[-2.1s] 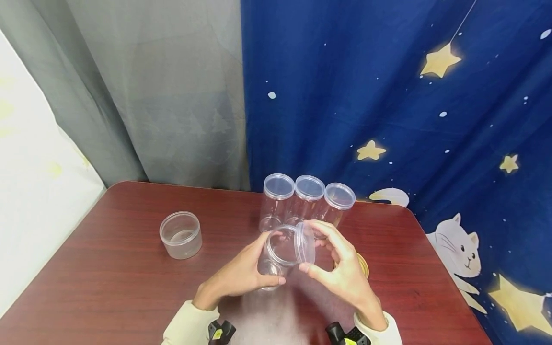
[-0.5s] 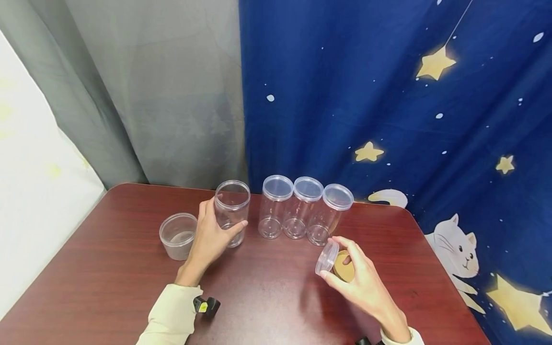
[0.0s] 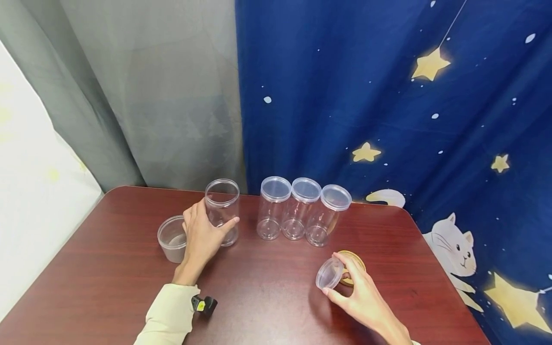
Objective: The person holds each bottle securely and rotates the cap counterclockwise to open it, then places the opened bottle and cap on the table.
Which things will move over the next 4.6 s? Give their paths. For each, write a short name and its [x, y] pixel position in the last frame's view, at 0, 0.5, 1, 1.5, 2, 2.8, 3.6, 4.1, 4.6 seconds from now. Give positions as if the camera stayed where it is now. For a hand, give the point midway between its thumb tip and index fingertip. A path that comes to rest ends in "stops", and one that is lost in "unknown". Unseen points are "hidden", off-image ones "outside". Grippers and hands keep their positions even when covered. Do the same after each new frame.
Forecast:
clear plastic lid: [330, 273] [325, 286] [325, 292] stops
tall clear plastic jar: [273, 208] [273, 208] [273, 208] [273, 208] [273, 208] [273, 208] [272, 208] [269, 212] [266, 225]
clear plastic lid: [276, 189] [276, 189] [276, 189] [276, 189] [276, 189] [276, 189] [276, 189] [271, 190] [271, 208]
left hand: [218, 210] [215, 210] [213, 210] [209, 208] [222, 214] [261, 206] [268, 206] [264, 209] [261, 223]
right hand: [324, 273] [319, 285] [320, 292] [319, 297] stops

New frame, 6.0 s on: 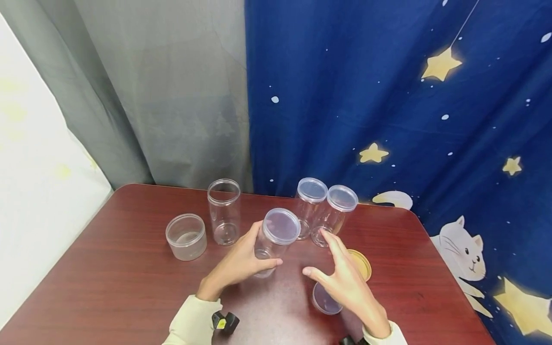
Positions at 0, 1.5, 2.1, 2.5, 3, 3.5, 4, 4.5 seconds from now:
tall clear plastic jar: [273, 244] [283, 255] [282, 261] [284, 264] [282, 253] [284, 247] [287, 250] [286, 252]
clear plastic lid: [282, 226] [289, 236] [289, 241] [289, 244] [287, 234] stops
left hand: [272, 242] [282, 253] [282, 256] [283, 258] [282, 249] [283, 248] [286, 251] [285, 252]
right hand: [307, 249] [284, 238] [286, 244] [287, 244] [288, 237] stops

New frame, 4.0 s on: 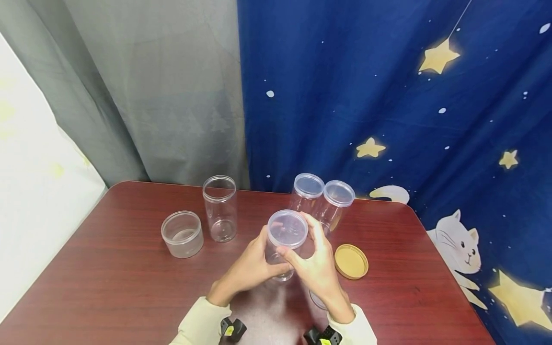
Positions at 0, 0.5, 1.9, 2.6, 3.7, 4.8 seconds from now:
tall clear plastic jar: [284, 247] [283, 249] [281, 255] [282, 247] [282, 251] [281, 260]
clear plastic lid: [287, 229] [287, 230] [287, 237] [289, 229] [288, 232] [286, 242]

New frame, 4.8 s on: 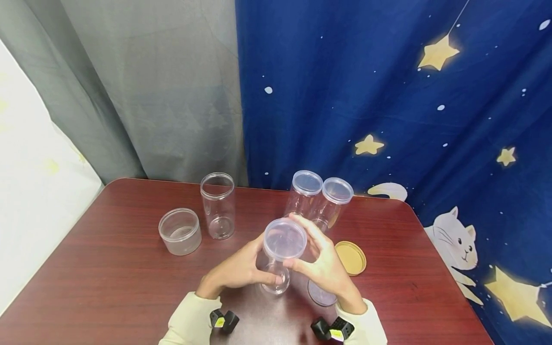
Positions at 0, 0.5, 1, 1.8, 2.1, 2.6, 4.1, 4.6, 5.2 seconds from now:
tall clear plastic jar: [279, 258] [279, 260] [276, 242] [281, 244] [281, 248] [279, 253] [278, 246] stops
clear plastic lid: [285, 240] [284, 241] [280, 224] [287, 227] [286, 229] [286, 234] [283, 227] [289, 226] [289, 228]
left hand: [279, 252] [278, 254] [275, 242] [280, 244] [280, 246] [279, 249] [277, 245] stops

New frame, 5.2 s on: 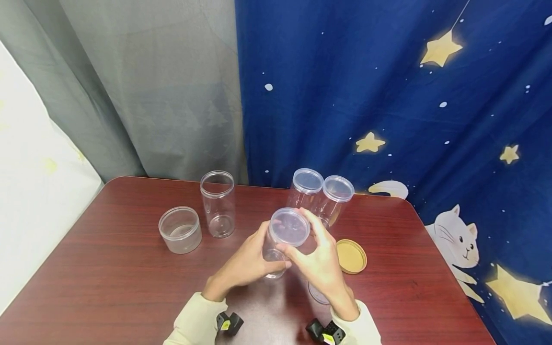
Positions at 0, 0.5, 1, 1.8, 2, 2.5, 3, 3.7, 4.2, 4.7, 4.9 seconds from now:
tall clear plastic jar: [282, 244] [279, 251] [278, 254] [277, 252] [277, 249] [278, 249] [279, 249] [277, 250] [273, 250] [257, 234] [251, 231]
clear plastic lid: [290, 227] [287, 232] [286, 235] [286, 235] [286, 232] [289, 232] [289, 233] [291, 232] [298, 225] [306, 222] [312, 221]
left hand: [281, 243] [279, 249] [279, 249] [277, 252] [277, 249] [280, 248] [280, 248] [279, 249] [276, 246] [257, 234] [250, 231]
right hand: [284, 228] [281, 232] [280, 235] [281, 235] [284, 233] [282, 232] [283, 234] [285, 232] [294, 226] [302, 219] [307, 218]

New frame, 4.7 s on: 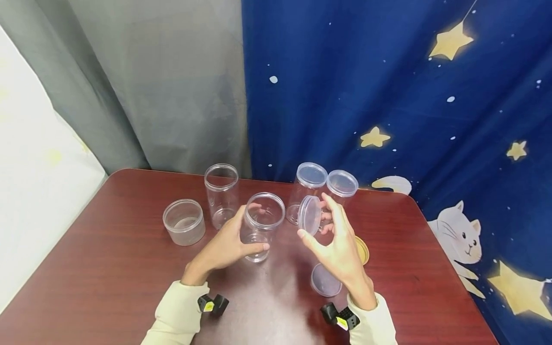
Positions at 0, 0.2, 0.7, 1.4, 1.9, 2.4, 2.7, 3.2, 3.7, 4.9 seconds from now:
tall clear plastic jar: [260, 228] [254, 226] [243, 228] [230, 231] [226, 232] stops
clear plastic lid: [310, 217] [316, 216] [336, 220] [352, 225] [360, 225] [363, 226] [360, 225] [357, 224] stops
left hand: [260, 228] [253, 225] [240, 226] [228, 229] [224, 231] [222, 231] [222, 232] [221, 232] [205, 216] [285, 205]
right hand: [306, 214] [311, 213] [330, 220] [349, 221] [359, 224] [362, 226] [359, 227] [355, 228] stops

